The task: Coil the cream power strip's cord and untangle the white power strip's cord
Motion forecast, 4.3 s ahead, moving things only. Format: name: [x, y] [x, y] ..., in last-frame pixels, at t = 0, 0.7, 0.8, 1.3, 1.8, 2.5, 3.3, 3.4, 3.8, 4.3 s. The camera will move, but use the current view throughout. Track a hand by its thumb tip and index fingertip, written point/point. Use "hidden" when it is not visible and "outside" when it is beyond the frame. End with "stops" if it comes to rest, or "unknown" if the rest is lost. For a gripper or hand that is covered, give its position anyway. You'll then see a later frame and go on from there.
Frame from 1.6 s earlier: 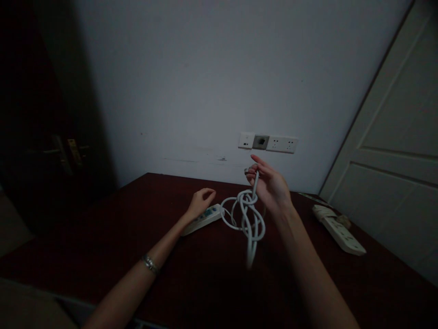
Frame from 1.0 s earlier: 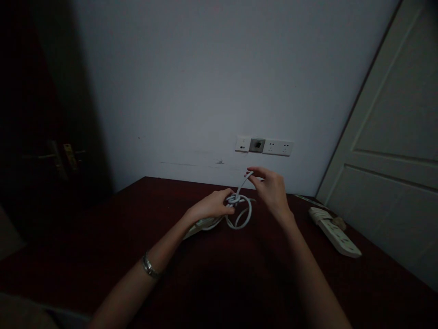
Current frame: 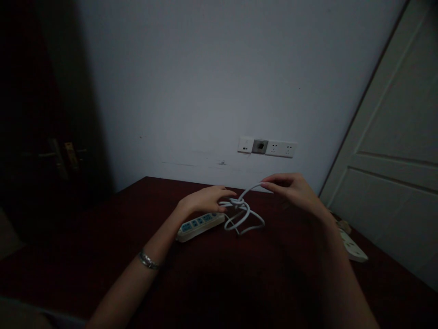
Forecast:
white power strip with its cord: [229, 211] [234, 203] [236, 200] [234, 191] [234, 194] [234, 196] [234, 198] [235, 199] [231, 197] [230, 196]
left hand: [225, 211]/[238, 197] [244, 192]/[248, 201] [241, 185]/[248, 195] [235, 183]/[234, 179] [238, 190]/[239, 180] [239, 195]/[241, 181] [240, 197]/[242, 186] [241, 195]/[240, 186] [238, 190]/[232, 178] [233, 181]/[222, 174]
right hand: [263, 184]/[261, 187] [257, 177]/[255, 180] [256, 178]/[253, 181] [264, 181]/[262, 183] [264, 186]/[260, 186] [261, 186]/[258, 187] [243, 193]/[240, 197] [243, 193]/[240, 197] [249, 199]/[241, 194] [254, 189]/[250, 187]

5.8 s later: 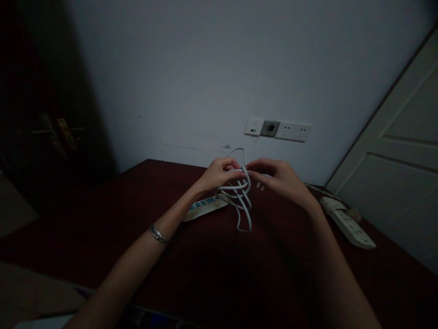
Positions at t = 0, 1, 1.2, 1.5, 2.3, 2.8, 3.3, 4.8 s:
white power strip with its cord: [234, 192] [235, 194] [234, 193] [233, 194] [232, 198] [231, 198] [229, 199] [220, 204]
left hand: [246, 175]/[239, 174] [242, 171]/[242, 170] [241, 171]/[246, 168] [241, 169]/[245, 166] [240, 179]/[252, 175] [239, 178]/[251, 176] [235, 178]/[246, 177] [221, 151]/[222, 153]
right hand: [251, 173]/[245, 171] [251, 172]/[247, 167] [249, 170]/[246, 165] [248, 170]/[245, 164] [243, 179]/[245, 172] [249, 175]/[245, 176] [248, 183]/[250, 183] [232, 179]/[226, 187]

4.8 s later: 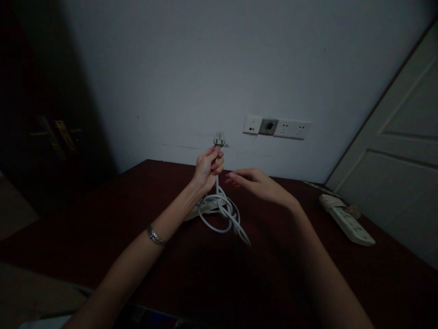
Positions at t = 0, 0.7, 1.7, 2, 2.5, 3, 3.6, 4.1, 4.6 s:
white power strip with its cord: [219, 203] [225, 207] [241, 197] [243, 197] [246, 196] [241, 197] [242, 195] [232, 197] [230, 199]
left hand: [220, 149]/[220, 151] [225, 151]/[225, 148] [232, 160]/[248, 176] [234, 162]/[254, 174] [244, 166]/[244, 181] [238, 170]/[231, 184] [221, 166]/[218, 174] [207, 179]/[201, 183] [216, 185]/[215, 189]
right hand: [230, 177]/[225, 185] [219, 191]/[220, 195] [247, 163]/[250, 169] [254, 156]/[260, 165] [271, 150]/[273, 157] [277, 146]/[279, 152] [392, 140]/[400, 150] unknown

